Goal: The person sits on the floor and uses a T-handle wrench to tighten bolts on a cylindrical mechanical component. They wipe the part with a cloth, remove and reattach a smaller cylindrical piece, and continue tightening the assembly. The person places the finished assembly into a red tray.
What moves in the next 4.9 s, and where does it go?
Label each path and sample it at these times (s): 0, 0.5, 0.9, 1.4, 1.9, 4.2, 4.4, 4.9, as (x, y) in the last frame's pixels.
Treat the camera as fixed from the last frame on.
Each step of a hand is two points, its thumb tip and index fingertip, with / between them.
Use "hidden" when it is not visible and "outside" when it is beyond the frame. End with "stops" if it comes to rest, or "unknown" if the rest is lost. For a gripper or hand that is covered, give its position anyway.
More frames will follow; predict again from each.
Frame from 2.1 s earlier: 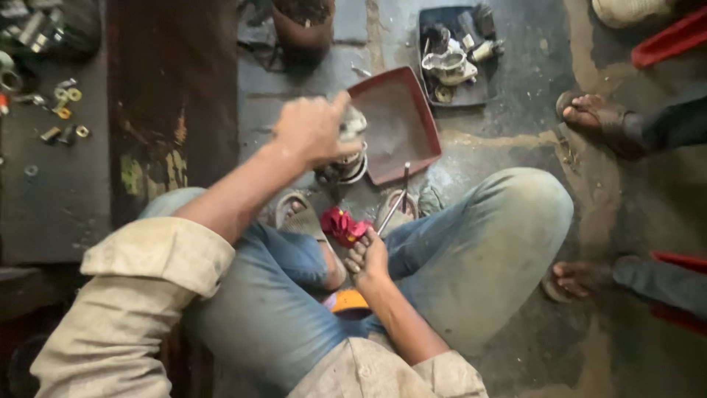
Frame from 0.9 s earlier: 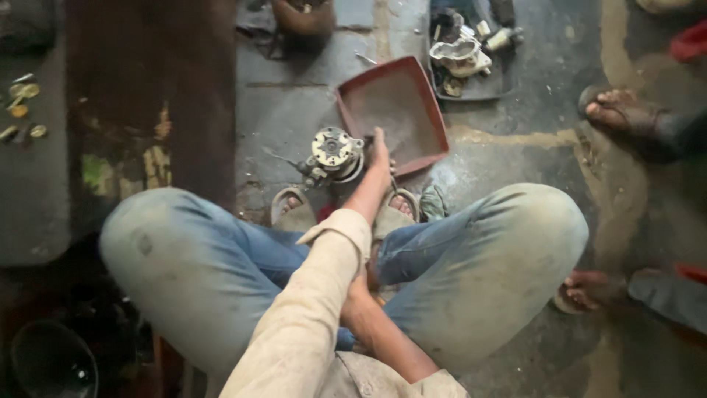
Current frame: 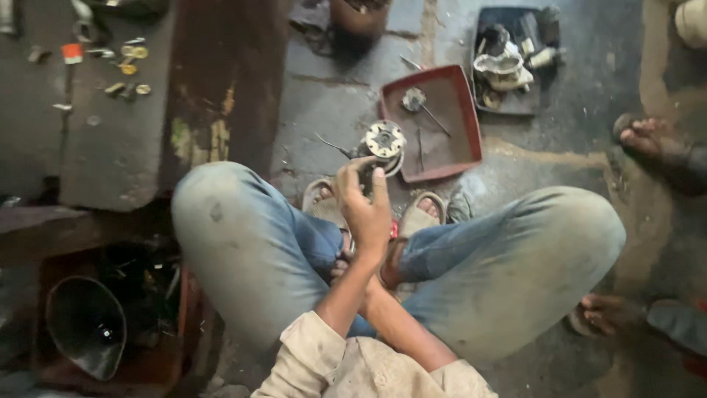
small T-handle wrench: (359, 172) (325, 165) (329, 134) stops
large T-handle socket wrench: hidden hidden hidden hidden hidden hidden outside (468, 164)
starter motor gear housing with wire: (373, 164) (379, 155) (385, 156) (386, 154) (385, 150) (397, 157) (401, 158) (395, 166)
left hand: (380, 171)/(372, 162) (359, 177)/(350, 174) (363, 171)/(355, 165) (403, 167)/(360, 137) (405, 168)/(371, 140) (410, 167)/(385, 140) (413, 169)/(388, 149) (408, 175)/(383, 164)
right hand: (355, 241)/(336, 242) (358, 193)/(348, 192) (357, 194)/(354, 192) (412, 28)/(430, 13) outside outside outside (519, 128)/(478, 150)

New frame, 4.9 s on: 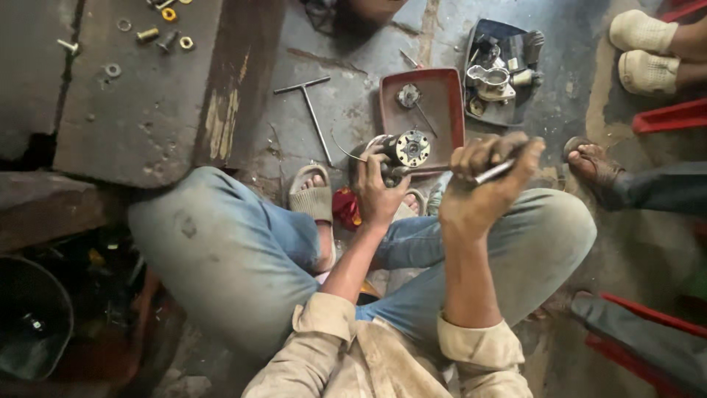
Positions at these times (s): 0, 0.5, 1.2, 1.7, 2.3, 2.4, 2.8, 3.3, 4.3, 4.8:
large T-handle socket wrench: (493, 172) (466, 173) (454, 159) (455, 167) (428, 156) (434, 153) (459, 142) (448, 142) (528, 201) (105, 111)
left hand: (405, 172)/(385, 159) (406, 176)/(384, 138) (406, 174)/(386, 137) (406, 176)/(389, 143) (401, 172)/(391, 138) (403, 170)/(388, 133) (399, 173)/(378, 134) (391, 177)/(389, 154) (395, 165)/(387, 152) (398, 168)/(388, 152)
right hand: (547, 146)/(503, 160) (497, 146)/(500, 137) (486, 136)/(477, 128) (456, 151)/(475, 145) (438, 143)/(441, 132) (412, 155)/(414, 147) (495, 134)/(442, 153) (472, 139)/(434, 142) (559, 223)/(498, 214) (217, 252)/(201, 233)

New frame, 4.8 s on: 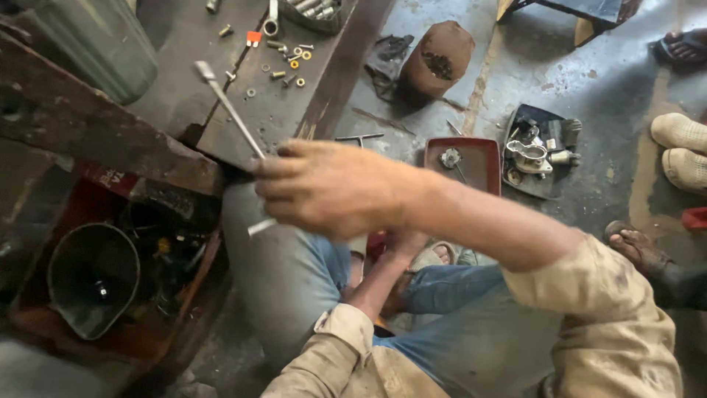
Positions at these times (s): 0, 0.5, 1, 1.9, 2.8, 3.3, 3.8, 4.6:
large T-handle socket wrench: (239, 122) (205, 105) (225, 124) stops
black cylindrical motor housing: (447, 199) (452, 196) (456, 193) (439, 204) (432, 207) (430, 208) (429, 208) (441, 197)
left hand: (433, 215)/(426, 200) (433, 214)/(424, 194) (429, 209)/(426, 199) (428, 211)/(425, 201) (405, 203)/(400, 199) (402, 202)/(400, 199) (402, 202)/(398, 202) (423, 212)/(418, 208)
right hand: (290, 225)/(282, 209) (269, 150)/(238, 137) (452, 213)/(449, 178) (441, 223)/(437, 183) (431, 222)/(428, 200) (431, 225)/(429, 205) (436, 228)/(429, 200) (439, 199)/(432, 192)

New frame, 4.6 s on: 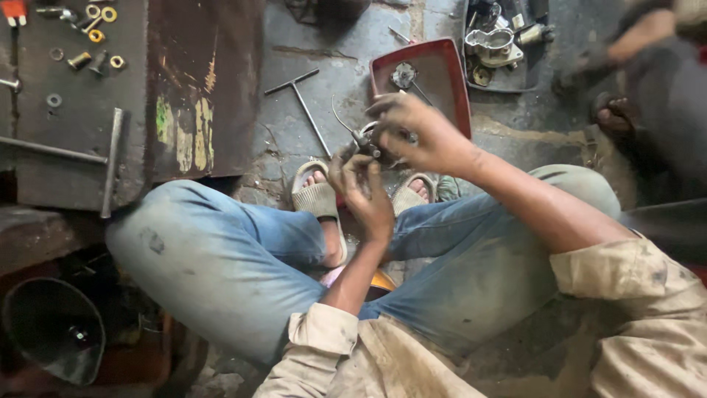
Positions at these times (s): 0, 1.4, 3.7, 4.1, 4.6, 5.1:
black cylindrical motor housing: (393, 135) (427, 113) (413, 147) (411, 150) (407, 153) (433, 134)
left hand: (375, 162)/(369, 158) (437, 137)/(443, 59) (384, 103)/(403, 112) (371, 96)/(397, 100) (387, 104)/(409, 108) (418, 111)/(438, 117)
right hand: (387, 144)/(378, 136) (365, 166)/(379, 127) outside (68, 135)/(36, 110) (197, 92)/(198, 54) (442, 171)/(453, 114)

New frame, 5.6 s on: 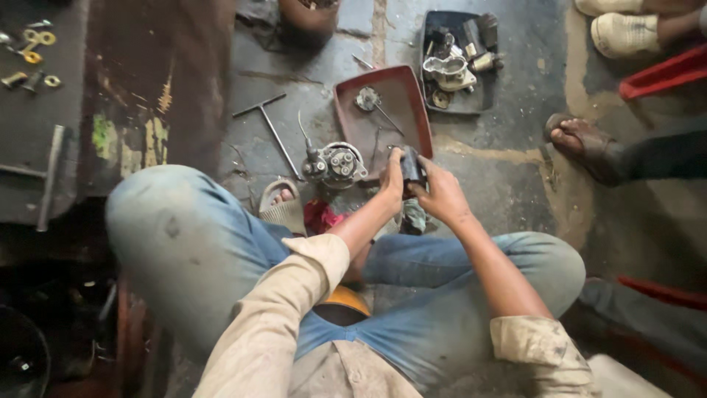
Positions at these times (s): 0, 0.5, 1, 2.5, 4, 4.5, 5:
black cylindrical motor housing: (410, 167) (401, 155) (413, 157) (439, 143) (434, 144) (428, 144) (425, 148)
round brush holder plate: hidden hidden hidden (447, 138) (458, 135) (459, 131) (457, 149)
left hand: (401, 147)/(411, 159) (395, 134)/(406, 150) (424, 139)/(407, 139) (441, 156)/(440, 112) (444, 162)/(435, 118) (444, 159)/(430, 117) (444, 162)/(427, 120)
right hand: (412, 186)/(419, 155) (409, 175)/(411, 146) (423, 174)/(424, 133) (430, 155)/(451, 111) (433, 144)/(456, 119) (442, 130)/(454, 113) (457, 127)/(457, 133)

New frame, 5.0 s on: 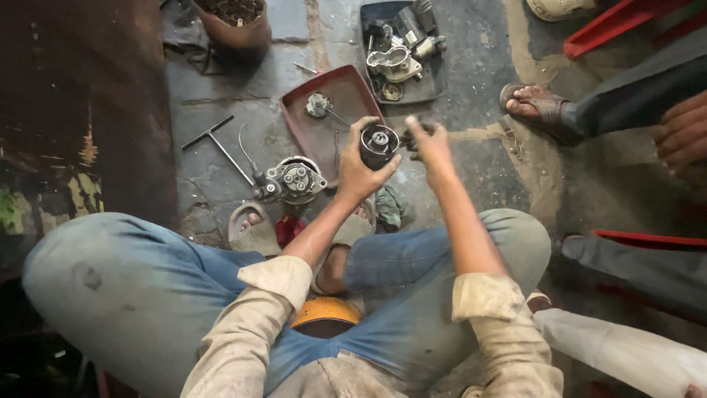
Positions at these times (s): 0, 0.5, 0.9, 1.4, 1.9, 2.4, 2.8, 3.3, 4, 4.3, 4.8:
black cylindrical motor housing: (378, 147) (378, 147) (379, 147) (366, 163) (364, 159) (385, 154) (388, 158) (384, 157) (361, 170) (376, 175) (361, 166)
motor armature: hidden hidden hidden hidden hidden hidden hidden hidden (399, 146) (384, 102) (353, 126)
left hand: (399, 158)/(374, 119) (398, 158)/(371, 117) (397, 158)/(370, 122) (351, 128)/(378, 144) (379, 144)/(371, 143) (392, 164)/(384, 132) (391, 171)/(388, 138) (396, 169)/(385, 139) (383, 177)/(363, 147) (391, 186)/(375, 151) (378, 172)/(360, 146)
right hand: (409, 118)/(412, 123) (397, 143)/(396, 124) (406, 145)/(409, 126) (379, 176)/(382, 163) (392, 147)/(396, 141) (390, 159)/(404, 148) (385, 161)/(403, 152) (377, 162)/(394, 152) (398, 141)/(412, 144) (381, 88)/(400, 96) (360, 124)/(371, 106)

